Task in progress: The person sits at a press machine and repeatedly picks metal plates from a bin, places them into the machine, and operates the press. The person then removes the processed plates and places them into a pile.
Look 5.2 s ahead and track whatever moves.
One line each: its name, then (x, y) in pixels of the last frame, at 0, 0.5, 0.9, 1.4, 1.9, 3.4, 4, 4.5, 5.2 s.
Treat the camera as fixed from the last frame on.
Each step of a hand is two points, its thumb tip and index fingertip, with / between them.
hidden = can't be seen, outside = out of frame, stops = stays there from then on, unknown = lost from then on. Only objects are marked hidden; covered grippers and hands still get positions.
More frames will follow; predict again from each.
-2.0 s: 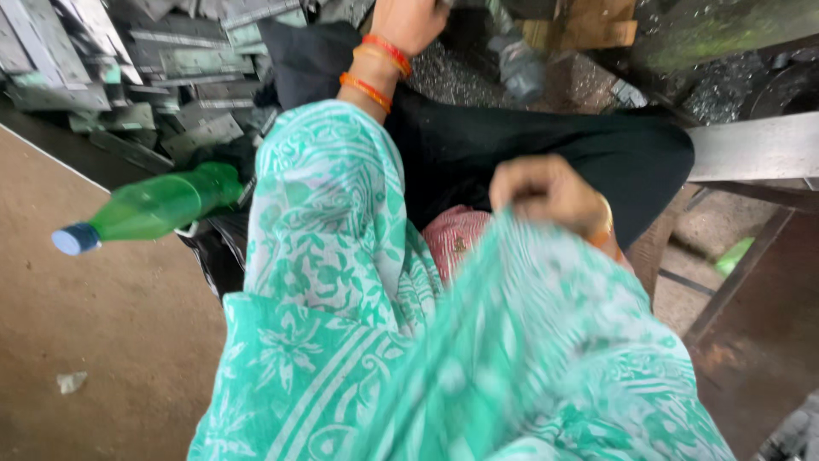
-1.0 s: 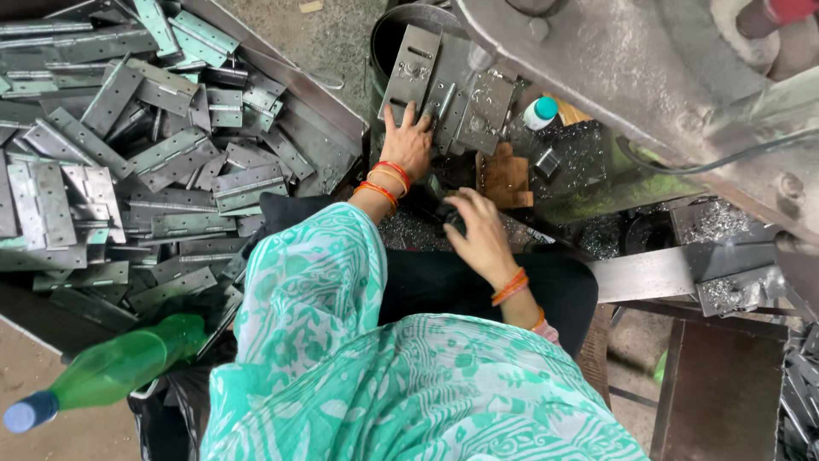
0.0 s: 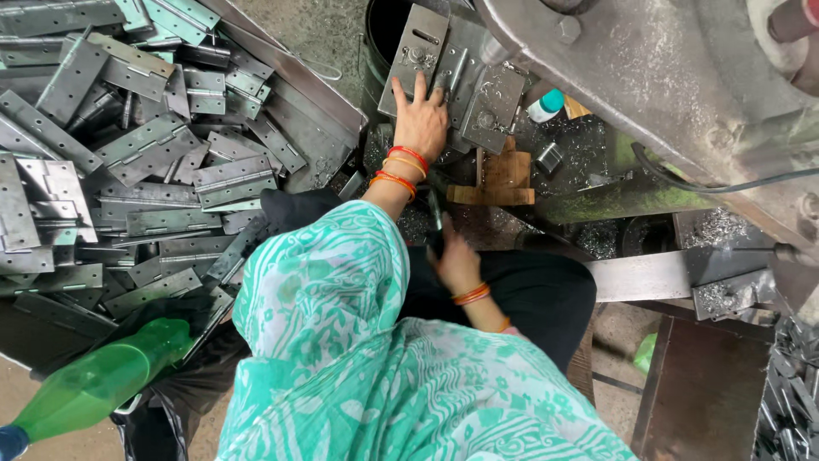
metal crank lever with black knob: (435, 218) (445, 201) (437, 218) (438, 217) (440, 203) (415, 192) (436, 194) (440, 187) (437, 202)
steel hinge: (457, 77) (467, 59) (470, 56) (472, 38) (475, 27) (457, 40) (457, 40) (468, 20) hidden
steel hinge: (233, 179) (233, 179) (233, 179) (233, 179) (233, 179) (229, 166) (429, 100) (445, 88) (457, 64)
left hand: (441, 117)/(438, 109) (450, 104)/(449, 92) (448, 111)/(446, 98) (450, 89)/(447, 66) (457, 83)/(451, 71) (240, 166)/(249, 149) (418, 99)/(420, 69) (443, 155)/(433, 118) (435, 114)/(438, 106)
right hand: (428, 248)/(446, 212) (445, 230)/(460, 203) (429, 252)/(448, 212) (434, 238)/(448, 205) (442, 231)/(452, 192) (431, 213)/(437, 191) (439, 211)/(448, 188) (440, 215)/(450, 184) (440, 235)/(443, 210)

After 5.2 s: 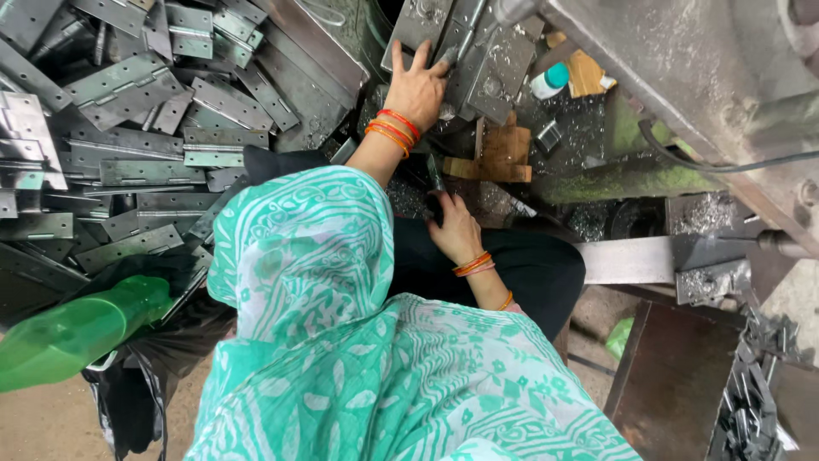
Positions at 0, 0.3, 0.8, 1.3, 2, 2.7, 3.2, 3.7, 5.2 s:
metal crank lever with black knob: (435, 183) (437, 175) (432, 181) (435, 187) (434, 188) (436, 188) (431, 200) (434, 179) (459, 205)
steel hinge: (471, 35) (470, 32) (465, 35) (465, 47) (463, 37) (473, 26) (469, 28) (469, 20) (461, 80)
left hand: (437, 91)/(439, 83) (435, 91)/(439, 82) (436, 88)/(434, 85) (450, 78)/(445, 74) (450, 78)/(445, 74) (459, 72)/(454, 66) (458, 56)/(455, 49) (449, 66)/(444, 62) (435, 95)/(440, 63)
right hand: (432, 219)/(437, 193) (435, 212)/(443, 185) (430, 216)/(432, 188) (430, 220)/(435, 199) (425, 221)/(430, 198) (428, 220)/(432, 199) (421, 231)/(429, 205) (435, 210)/(442, 184) (462, 132)/(462, 111)

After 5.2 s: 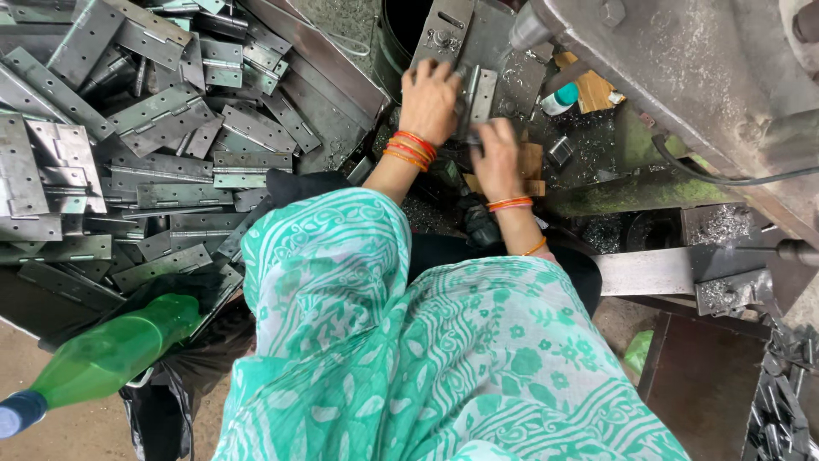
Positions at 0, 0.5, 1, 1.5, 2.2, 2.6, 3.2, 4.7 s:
metal crank lever with black knob: (473, 215) (456, 199) (455, 194) (453, 192) (449, 195) (445, 208) (450, 211) (454, 201)
steel hinge: (475, 96) (477, 86) (475, 73) (480, 57) (481, 52) (491, 45) (493, 48) (502, 25)
left hand: (449, 110)/(454, 80) (454, 126)/(466, 104) (454, 116)/(453, 103) (459, 102)/(456, 95) (458, 98)/(457, 91) (468, 86)/(466, 79) (474, 84)/(467, 76) (476, 80)/(473, 63)
right hand: (476, 144)/(475, 124) (450, 234)/(462, 205) (455, 225)/(460, 202) (450, 223)/(455, 199) (446, 226)/(452, 201) (436, 240)/(441, 217) (441, 238)/(447, 216) (445, 231)/(449, 212)

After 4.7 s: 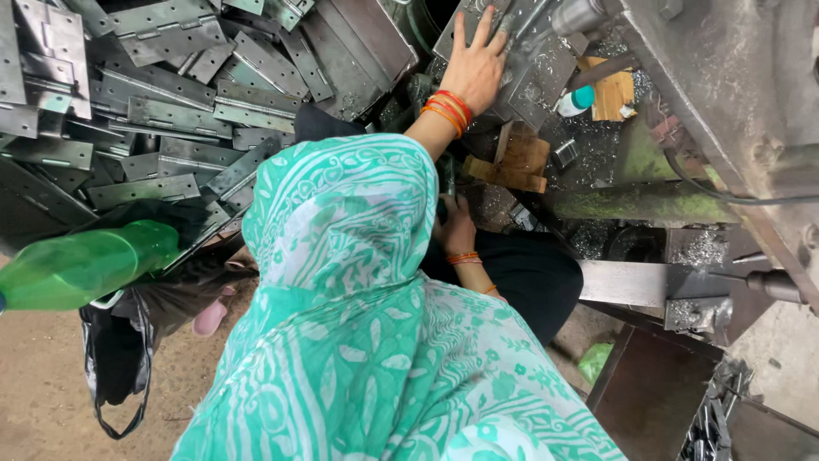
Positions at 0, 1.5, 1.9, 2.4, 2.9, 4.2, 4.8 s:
metal crank lever with black knob: (448, 188) (434, 172) (435, 171) (441, 168) (440, 169) (439, 174) (430, 201)
steel hinge: (530, 23) (493, 29) (493, 29) (493, 29) (493, 29) hidden hidden
steel hinge: (256, 106) (233, 95) (325, 59) (467, 88) (490, 66) (478, 81) (490, 62)
left hand: (497, 69)/(497, 52) (237, 109)/(247, 92) (303, 63)/(306, 24) (448, 109)/(462, 90) (461, 82)/(477, 59) (439, 115)/(439, 110) (445, 112)/(445, 105)
right hand: (432, 216)/(440, 199) (431, 196)/(439, 178) (427, 200)/(436, 181) (433, 196)/(445, 182) (435, 196)/(441, 175) (427, 206)/(453, 169) (414, 230)/(441, 192)

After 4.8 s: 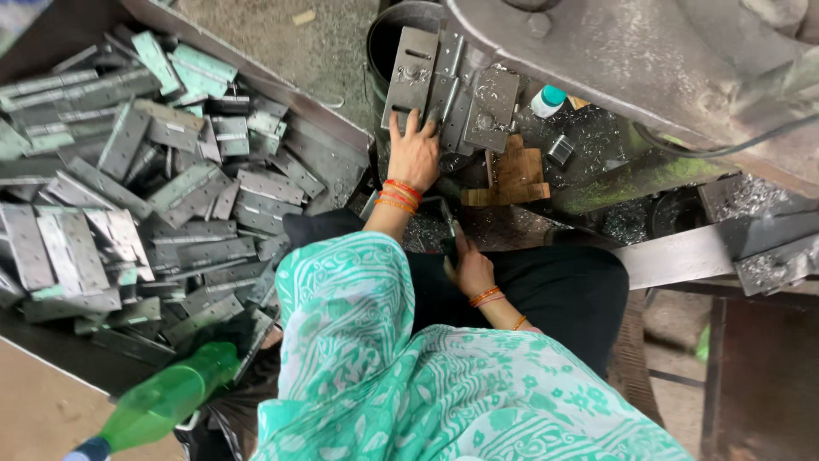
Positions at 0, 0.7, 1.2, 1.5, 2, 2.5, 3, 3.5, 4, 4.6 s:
steel hinge: (449, 100) (451, 97) (448, 90) (451, 86) (455, 80) (457, 70) (458, 76) (452, 90) (442, 134) (469, 149)
left hand: (433, 149)/(432, 143) (434, 134)/(431, 128) (437, 129)/(435, 120) (438, 128)/(436, 116) (442, 120)/(438, 113) (443, 112)/(438, 103) (445, 107)/(441, 100) (443, 127)/(435, 120) (434, 171)/(429, 161) (436, 150)/(444, 130)
right hand: (445, 259)/(458, 217) (442, 265)/(449, 233) (444, 250)/(449, 224) (436, 269)/(438, 243) (445, 264)/(451, 238) (445, 251)/(447, 228) (438, 266)/(438, 245) (447, 242)/(451, 220) (449, 247)/(452, 224) (487, 174)/(505, 150)

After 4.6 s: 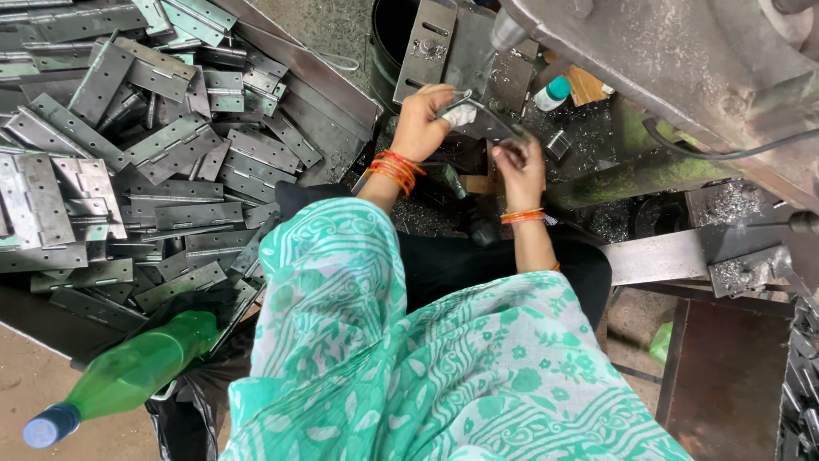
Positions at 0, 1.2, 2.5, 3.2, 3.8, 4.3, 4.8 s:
metal crank lever with black knob: (463, 201) (454, 215) (457, 200) (453, 210) (455, 191) (459, 187) (452, 208)
steel hinge: (484, 120) (470, 88) (469, 65) (465, 66) (469, 50) (474, 39) (480, 40)
left hand: (452, 118)/(462, 96) (444, 125)/(454, 108) (450, 111)/(448, 102) (450, 108)/(450, 95) (456, 97)/(454, 89) (460, 93)/(456, 83) (461, 92)/(458, 75)
right hand: (498, 150)/(518, 126) (448, 248)/(452, 219) (452, 227)/(456, 205) (445, 238)/(448, 214) (456, 224)/(462, 198) (458, 222)/(464, 194) (441, 244)/(445, 221)

